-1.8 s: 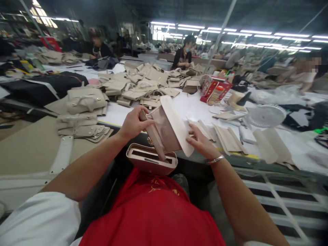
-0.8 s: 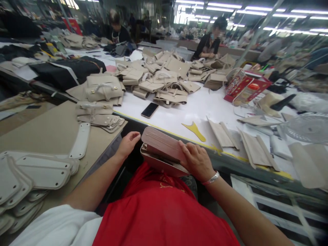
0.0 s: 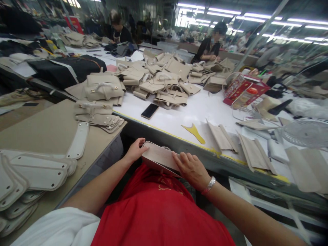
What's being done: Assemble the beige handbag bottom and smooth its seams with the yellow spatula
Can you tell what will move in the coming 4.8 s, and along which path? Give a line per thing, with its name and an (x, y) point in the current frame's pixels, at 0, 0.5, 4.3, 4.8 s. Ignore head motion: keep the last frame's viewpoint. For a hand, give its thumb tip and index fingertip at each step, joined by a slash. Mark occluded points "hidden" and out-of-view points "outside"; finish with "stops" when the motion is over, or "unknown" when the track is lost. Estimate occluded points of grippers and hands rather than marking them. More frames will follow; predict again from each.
left hand: (148, 147)/(145, 140) (148, 146)/(149, 137) (145, 146)/(140, 152) (145, 147)/(140, 150)
right hand: (181, 164)/(173, 153) (175, 166)/(172, 159) (199, 162)/(195, 170) (193, 170)/(193, 177)

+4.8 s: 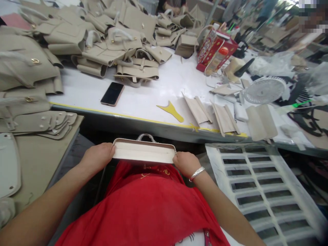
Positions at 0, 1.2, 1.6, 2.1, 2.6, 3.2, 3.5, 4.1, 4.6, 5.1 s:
left hand: (115, 147)/(111, 151) (117, 140)/(112, 147) (111, 134)/(111, 148) (114, 146)/(112, 152) (114, 142)/(112, 150) (120, 146)/(109, 150) (158, 160)/(159, 155) (165, 170)/(170, 157) (167, 171)/(172, 155) (116, 143)/(110, 146)
right hand: (176, 156)/(177, 161) (176, 157)/(178, 162) (175, 154)/(177, 161) (175, 154)/(178, 160) (175, 153)/(178, 160) (176, 152)/(178, 159) (177, 153)/(179, 158) (178, 149)/(177, 159) (170, 151)/(178, 157) (169, 151)/(176, 159)

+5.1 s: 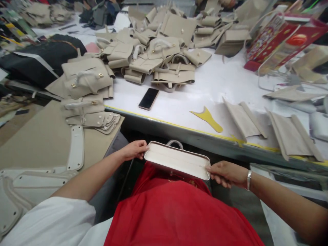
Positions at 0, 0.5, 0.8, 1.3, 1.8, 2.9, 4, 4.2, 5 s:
beige bag liner with oblong bottom panel: (177, 161) (178, 161) (179, 165) (182, 167) (181, 166) (175, 160) (180, 162) stops
beige handbag shell with handle: (176, 172) (177, 172) (178, 175) (181, 177) (181, 175) (173, 171) (185, 178) (185, 177) (182, 176)
left hand: (150, 147)/(144, 149) (158, 150)/(157, 144) (186, 157)/(192, 151) (185, 158)/(189, 160) (183, 156)/(190, 159) (154, 148)/(158, 146) (181, 177)/(180, 176) (181, 175)/(180, 174) (179, 173)/(175, 173)
right hand: (205, 166)/(212, 178) (208, 166)/(214, 167) (204, 163)/(201, 157) (203, 163)/(199, 162) (191, 159)/(197, 156) (181, 154)/(188, 153) (199, 184)/(198, 185) (200, 180)/(200, 181) (201, 183)/(203, 181)

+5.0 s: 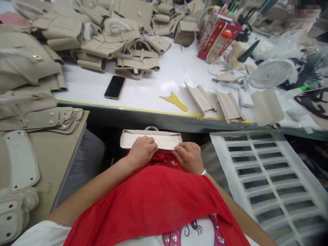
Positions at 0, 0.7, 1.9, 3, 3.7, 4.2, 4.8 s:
beige bag liner with oblong bottom panel: (156, 141) (153, 137) (155, 139) (150, 139) (147, 140) stops
beige handbag shell with handle: (160, 152) (161, 150) (155, 148) (150, 147) (159, 150) (153, 148) (151, 150)
yellow spatula: (174, 100) (174, 100) (174, 100) (174, 100) (174, 100) (171, 88) (166, 97)
left hand: (156, 149)/(153, 152) (157, 150)/(155, 150) (150, 143)/(149, 143) (122, 143)/(125, 133) (170, 152)/(171, 133) (172, 142)/(174, 134) (173, 150)/(174, 136)
right hand: (175, 152)/(176, 150) (174, 150)/(174, 151) (154, 147)/(149, 150) (131, 150)/(130, 156) (176, 101)/(180, 97) (171, 89)/(171, 86) (173, 97)/(171, 98)

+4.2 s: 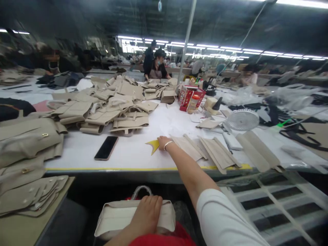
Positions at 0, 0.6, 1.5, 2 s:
beige bag liner with oblong bottom panel: (131, 217) (126, 222) (145, 222) (143, 227)
beige handbag shell with handle: (134, 231) (130, 238) (143, 241) (141, 245)
yellow spatula: (154, 145) (150, 156) (173, 208) (172, 214)
left hand: (159, 216)/(161, 200) (160, 230)/(160, 205) (166, 184)/(166, 191) (164, 201)/(160, 209)
right hand: (154, 147)/(155, 143) (155, 155)/(154, 155) (169, 196)/(174, 200) (165, 200)/(171, 203)

